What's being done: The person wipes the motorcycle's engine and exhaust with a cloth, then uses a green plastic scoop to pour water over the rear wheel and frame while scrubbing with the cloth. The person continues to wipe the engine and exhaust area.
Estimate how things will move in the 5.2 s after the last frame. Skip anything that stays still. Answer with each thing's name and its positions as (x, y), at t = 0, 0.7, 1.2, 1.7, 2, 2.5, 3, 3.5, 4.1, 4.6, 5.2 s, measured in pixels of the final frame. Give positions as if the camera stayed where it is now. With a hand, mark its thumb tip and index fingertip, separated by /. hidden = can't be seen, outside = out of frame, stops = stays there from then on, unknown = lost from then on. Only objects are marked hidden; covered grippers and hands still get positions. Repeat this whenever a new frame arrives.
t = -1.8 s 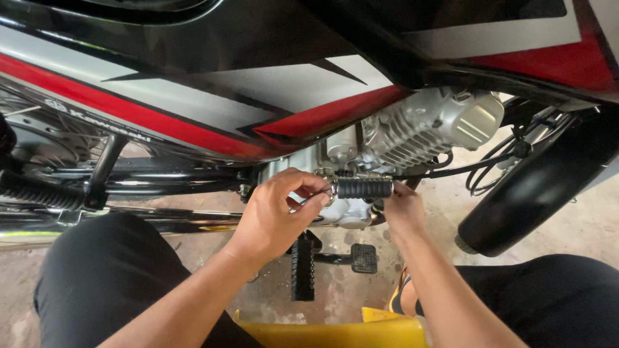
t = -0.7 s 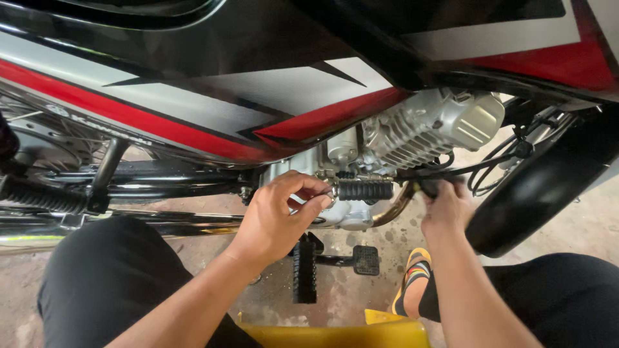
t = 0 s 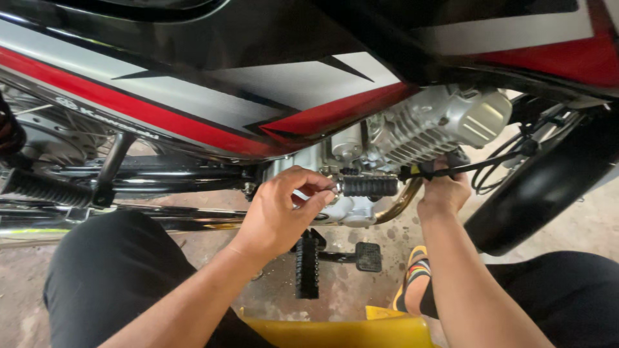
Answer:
dark gray cloth with yellow trim: (443, 161) (452, 163) (445, 161) (445, 195) (425, 192) (407, 156) (414, 147) (423, 141) (415, 158) (402, 170) (399, 173)
left hand: (329, 196)/(326, 186) (321, 191)/(323, 186) (312, 195)/(315, 188) (315, 188)/(317, 182) (315, 191)/(318, 185) (315, 191)/(318, 187) (314, 197)/(317, 190) (316, 200)/(317, 192) (319, 212)/(320, 208) (322, 215)/(321, 211) (325, 232)/(321, 224)
right hand: (440, 156)/(442, 155) (442, 158)/(451, 149) (439, 155)/(444, 150) (447, 193)/(455, 186) (435, 188)/(433, 183) (401, 163)/(401, 163) (414, 158)/(416, 139) (425, 150)/(429, 136) (415, 158)/(424, 144) (401, 180)/(400, 163) (406, 172)/(419, 152)

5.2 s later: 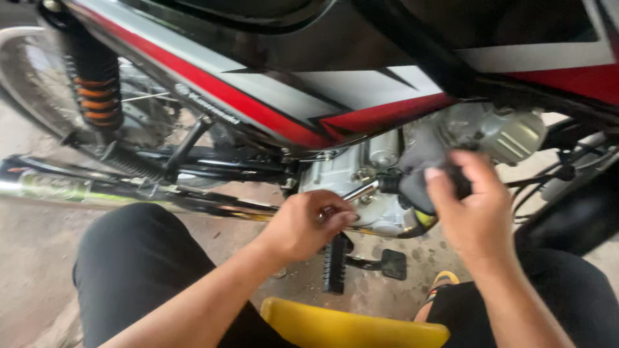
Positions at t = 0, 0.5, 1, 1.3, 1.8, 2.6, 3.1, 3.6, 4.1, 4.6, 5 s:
dark gray cloth with yellow trim: (427, 174) (352, 189) (264, 187) (251, 197) (268, 200) (289, 198) (287, 200) (284, 202) (278, 193) (266, 91) outside
left hand: (353, 219)/(349, 213) (339, 203)/(334, 175) (259, 206)/(257, 195) (261, 207)/(261, 195) (267, 198)/(254, 190) (275, 192)/(282, 203) (273, 199)/(264, 198) (255, 195)/(255, 198) (247, 195)/(248, 168) (220, 100)/(218, 57) outside
right hand: (434, 173)/(448, 157) (351, 192)/(355, 168) (274, 184)/(270, 168) (262, 206)/(250, 196) (269, 194)/(264, 184) (285, 212)/(278, 178) (287, 211)/(282, 185) (289, 212)/(287, 188) (279, 203)/(269, 173) (263, 125)/(253, 73) outside

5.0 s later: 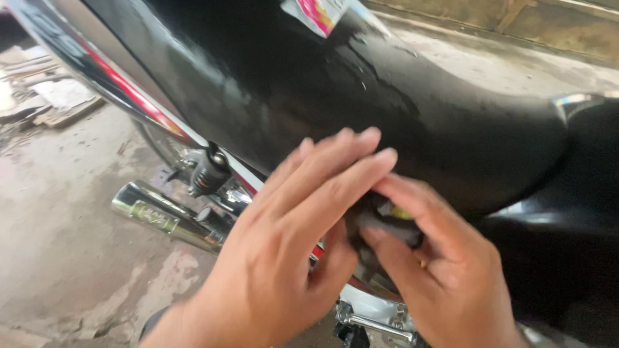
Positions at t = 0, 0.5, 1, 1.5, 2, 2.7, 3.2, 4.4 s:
dark gray cloth with yellow trim: (385, 227) (317, 106) (297, 97) (297, 104) (198, 46) (154, 23) (157, 14) outside
left hand: (334, 230)/(378, 156) (283, 146)/(286, 59) (255, 76)/(270, 35) outside (190, 105)/(194, 59) (161, 111)/(160, 53) outside outside
right hand: (375, 236)/(376, 177) (324, 120)/(304, 64) (300, 126)/(290, 64) (307, 134)/(289, 73) (207, 54)/outside (168, 33)/outside (175, 26)/outside (191, 1)/outside

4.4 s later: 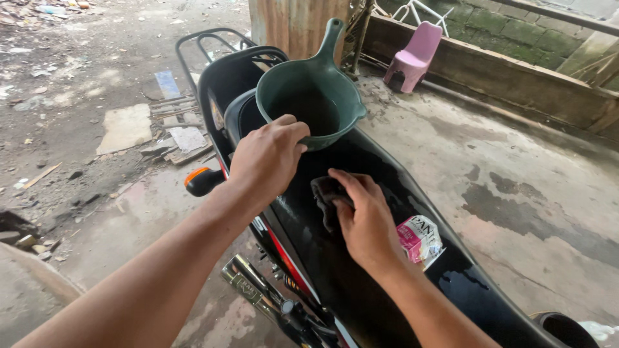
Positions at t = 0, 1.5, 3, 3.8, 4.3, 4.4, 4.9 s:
dark gray cloth with yellow trim: (329, 198) (449, 343) outside outside outside outside outside
green plastic scoop: (309, 102) outside outside outside outside outside outside
left hand: (303, 145)/(304, 142) outside/(360, 337) outside outside outside outside outside
right hand: (339, 201)/(332, 168) (468, 333)/(462, 293) outside outside outside outside outside

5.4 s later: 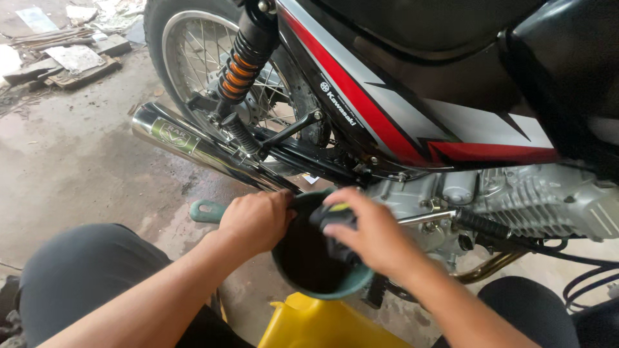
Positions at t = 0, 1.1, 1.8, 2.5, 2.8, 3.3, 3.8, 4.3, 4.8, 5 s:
dark gray cloth with yellow trim: (336, 228) (307, 171) (336, 157) (310, 146) (290, 198) (302, 224) (301, 225) (302, 232) stops
green plastic scoop: (319, 247) (307, 206) (307, 207) (303, 203) (307, 194) (307, 204) (309, 206) (307, 216) stops
left hand: (294, 212)/(286, 204) (275, 195)/(264, 194) (267, 202)/(267, 195) (264, 198)/(263, 191) (268, 192)/(265, 187) (271, 196)/(269, 191) (276, 198)/(271, 194) (270, 205)/(271, 197) (273, 204)/(275, 198) (272, 206)/(274, 201)
right hand: (327, 232)/(328, 204) (307, 164)/(306, 158) (336, 156)/(342, 149) (307, 144)/(308, 134) (296, 205)/(286, 189) (317, 197)/(313, 198) (313, 196)/(308, 197) (294, 151)/(293, 143) (324, 170)/(347, 153) (306, 167)/(315, 155)

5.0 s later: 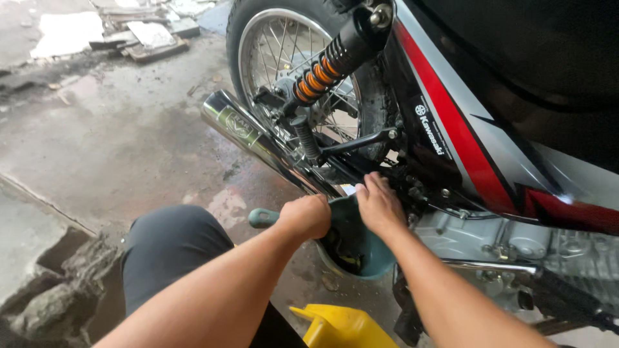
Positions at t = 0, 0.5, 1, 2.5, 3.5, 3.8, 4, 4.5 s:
dark gray cloth with yellow trim: (343, 251) (348, 255) (348, 253) (355, 254) (353, 239) stops
green plastic scoop: (355, 238) (360, 233) (358, 240) (367, 233) (361, 226) stops
left hand: (319, 220)/(321, 214) (324, 215)/(324, 208) (322, 225)/(324, 214) (330, 213)/(327, 209) (323, 213)/(321, 206) stops
right hand: (360, 186)/(370, 174) (351, 228)/(350, 225) (395, 179)/(391, 177) (352, 229)/(351, 224) (331, 166)/(337, 140) (331, 171)/(334, 143) stops

